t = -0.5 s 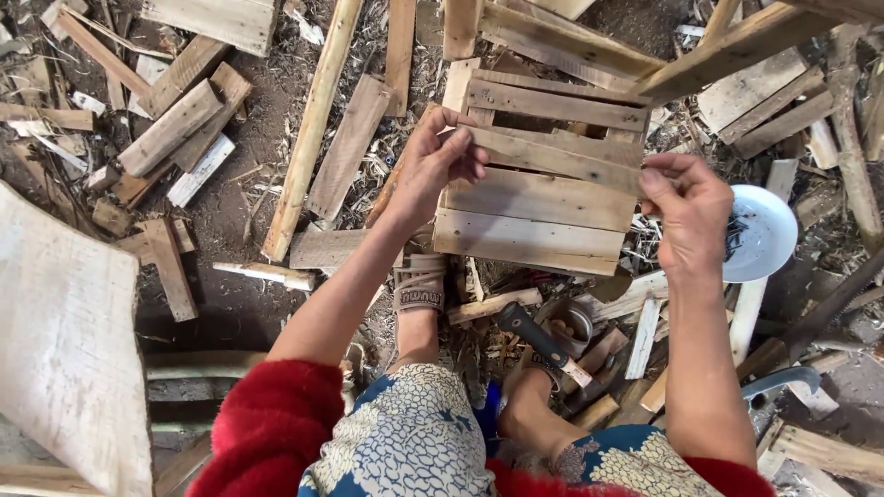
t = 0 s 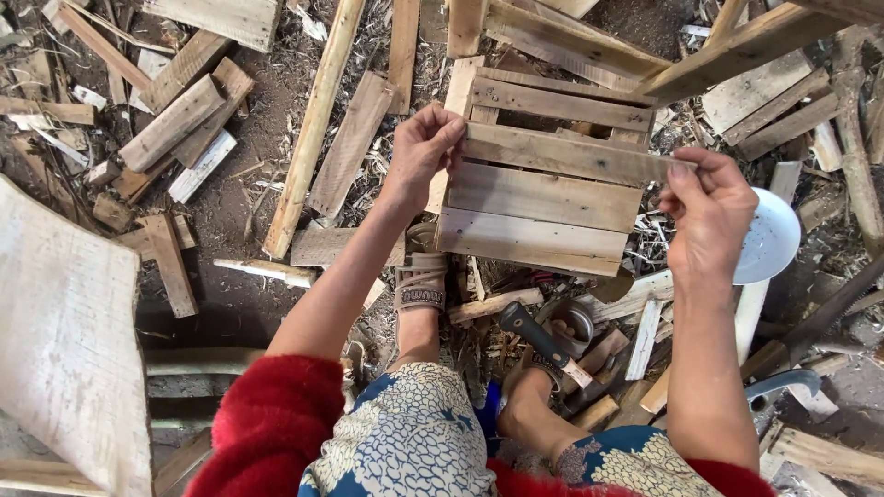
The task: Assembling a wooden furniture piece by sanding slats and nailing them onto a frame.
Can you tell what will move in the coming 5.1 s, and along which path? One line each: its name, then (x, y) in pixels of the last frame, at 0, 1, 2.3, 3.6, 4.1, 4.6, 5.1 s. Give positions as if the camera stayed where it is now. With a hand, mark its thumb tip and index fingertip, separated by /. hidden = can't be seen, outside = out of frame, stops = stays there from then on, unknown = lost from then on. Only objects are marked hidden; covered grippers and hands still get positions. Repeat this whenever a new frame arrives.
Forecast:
narrow wooden slat: (566, 155) (554, 120) (557, 125) (559, 120) (553, 123) (558, 124) (562, 123)
left hand: (461, 122)/(458, 126) (464, 108)/(460, 106) (462, 110)/(455, 112) (465, 103)/(460, 101) (463, 106)/(458, 110) (469, 105)/(470, 111) (471, 104)/(460, 119)
right hand: (667, 169)/(680, 154) (645, 133)/(659, 123) (650, 134)/(661, 155) (646, 140)/(659, 127) (646, 131)/(652, 125) (657, 131)/(659, 130) (652, 129)/(656, 123)

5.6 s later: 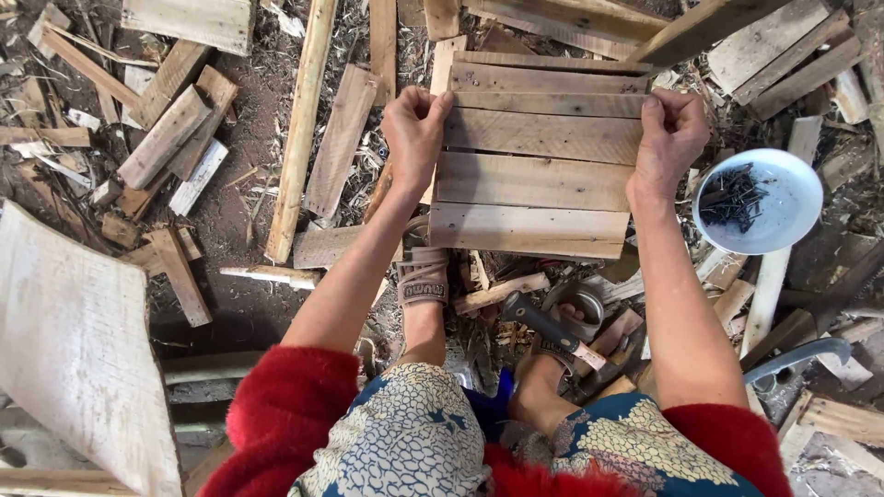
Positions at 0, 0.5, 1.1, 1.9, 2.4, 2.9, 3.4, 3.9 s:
left hand: (452, 97)/(442, 112) (450, 88)/(436, 109) (445, 90)/(434, 91) (588, 149)/(573, 91) (584, 152)/(591, 96) (580, 156)/(592, 99) (579, 161)/(586, 98) (570, 157)/(601, 104)
right hand: (648, 103)/(653, 101) (657, 97)/(659, 100) (654, 101)/(659, 111) (655, 100)/(660, 109) (658, 110)/(666, 110) (660, 118)/(649, 95) (656, 294)/(650, 281) (613, 355)/(611, 339)

